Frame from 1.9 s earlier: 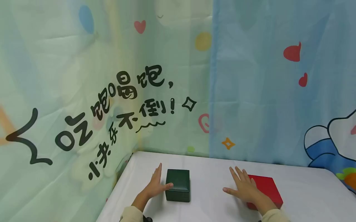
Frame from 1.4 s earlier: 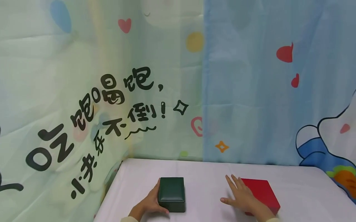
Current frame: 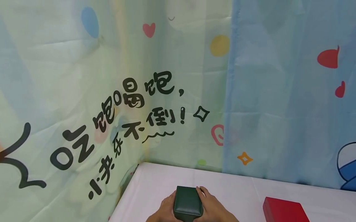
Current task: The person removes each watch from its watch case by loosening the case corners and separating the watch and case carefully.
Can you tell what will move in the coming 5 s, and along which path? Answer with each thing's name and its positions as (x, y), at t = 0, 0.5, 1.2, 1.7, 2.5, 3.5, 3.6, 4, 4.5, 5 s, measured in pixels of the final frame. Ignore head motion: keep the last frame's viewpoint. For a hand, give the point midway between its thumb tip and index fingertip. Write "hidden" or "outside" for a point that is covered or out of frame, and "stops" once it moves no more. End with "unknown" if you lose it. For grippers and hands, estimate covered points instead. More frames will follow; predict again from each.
dark green watch box: (188, 204) (188, 204) (189, 197) stops
blue-grey wristwatch: hidden hidden (188, 202) (188, 202) (188, 201) (187, 201) (187, 200) (184, 196) (184, 195) (187, 193)
white watch cushion: hidden hidden (188, 206) (188, 206) (188, 204) (188, 204) (188, 204) (186, 200) (187, 198) (189, 197)
left hand: (193, 197) (193, 198) (192, 198) (192, 200) (198, 195) (199, 195) (198, 194) (195, 191) (195, 189) (200, 190)
right hand: (204, 195) (205, 192) (204, 174) (205, 173) (205, 173) (205, 173) (205, 172) (205, 173) (205, 171) (212, 165)

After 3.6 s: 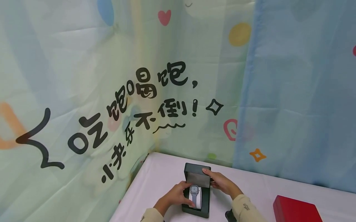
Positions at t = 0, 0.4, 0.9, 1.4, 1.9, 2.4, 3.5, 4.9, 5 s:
blue-grey wristwatch: (194, 193) (192, 189) (192, 188) (196, 187) (217, 195) (227, 200) (230, 208) (234, 211) (234, 211)
white watch cushion: (195, 197) (194, 193) (194, 191) (197, 191) (217, 196) (224, 198) (224, 203) (220, 202) (220, 201)
left hand: (206, 188) (203, 185) (203, 183) (208, 184) (228, 190) (233, 193) (232, 196) (229, 195) (228, 195)
right hand: (215, 168) (214, 168) (215, 167) (222, 161) (225, 191) (231, 194) (232, 197) stops

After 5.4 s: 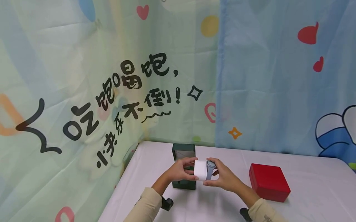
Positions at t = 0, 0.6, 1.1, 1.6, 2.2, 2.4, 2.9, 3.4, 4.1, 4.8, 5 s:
blue-grey wristwatch: (210, 168) (204, 169) (205, 170) (204, 167) (204, 180) (205, 182) (207, 177) stops
white watch cushion: (200, 170) (196, 171) (190, 171) (187, 171) (187, 172) (188, 172) (189, 172) (183, 171) (184, 174) stops
left hand: (208, 165) (203, 165) (198, 165) (195, 164) (194, 165) (195, 165) (196, 166) (192, 165) (193, 169) stops
right hand: (215, 166) (209, 166) (210, 163) (209, 161) (211, 177) (211, 180) (205, 167) (192, 166) (194, 169) stops

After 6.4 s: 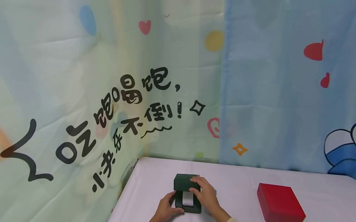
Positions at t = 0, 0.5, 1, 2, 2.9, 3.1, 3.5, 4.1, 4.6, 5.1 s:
red watch box: (280, 203) (280, 203) (280, 203) (280, 203) (280, 204) (280, 203) (280, 202) (276, 195) (278, 195) (281, 196)
left hand: (192, 193) (191, 195) (194, 194) (266, 193) (277, 203) (277, 202) (276, 202) (275, 202) (279, 197) (284, 200)
right hand: (201, 179) (203, 195) (213, 192) (299, 197) (299, 197) (299, 194) (295, 181) (288, 170) (290, 169) (306, 189)

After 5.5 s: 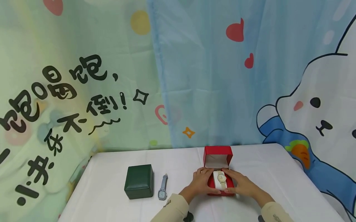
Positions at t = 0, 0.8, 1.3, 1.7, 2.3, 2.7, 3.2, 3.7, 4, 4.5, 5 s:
cream and gold wristwatch: (222, 179) (222, 177) (221, 179) (220, 182) (219, 180) (217, 178) (202, 176) (191, 178) (187, 181) (192, 181) (195, 179)
white watch cushion: (220, 180) (219, 178) (218, 179) (218, 180) (217, 178) (214, 178) (193, 181) (179, 185) (174, 188) (179, 186) (182, 185)
left hand: (226, 175) (226, 172) (226, 173) (226, 175) (225, 172) (223, 171) (209, 172) (197, 175) (194, 175) (196, 176) (199, 174)
right hand: (232, 175) (231, 174) (230, 174) (230, 176) (229, 175) (228, 173) (206, 171) (195, 174) (192, 177) (196, 177) (198, 176)

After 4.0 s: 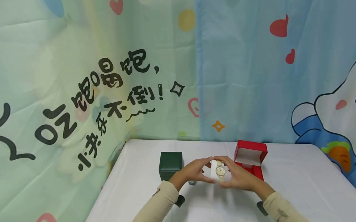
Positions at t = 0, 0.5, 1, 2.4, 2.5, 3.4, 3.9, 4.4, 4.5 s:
cream and gold wristwatch: (220, 171) (225, 171) (229, 168) (246, 163) (254, 164) (278, 171) (278, 176) (283, 176) (284, 176)
white watch cushion: (217, 171) (220, 170) (224, 169) (220, 167) (222, 168) (226, 172) (230, 174) (241, 174) (243, 174)
left hand: (225, 166) (228, 167) (231, 166) (229, 165) (231, 166) (235, 169) (239, 171) (249, 171) (252, 172)
right hand: (224, 167) (229, 168) (231, 166) (247, 161) (255, 161) (283, 166) (283, 173) (264, 170) (261, 172)

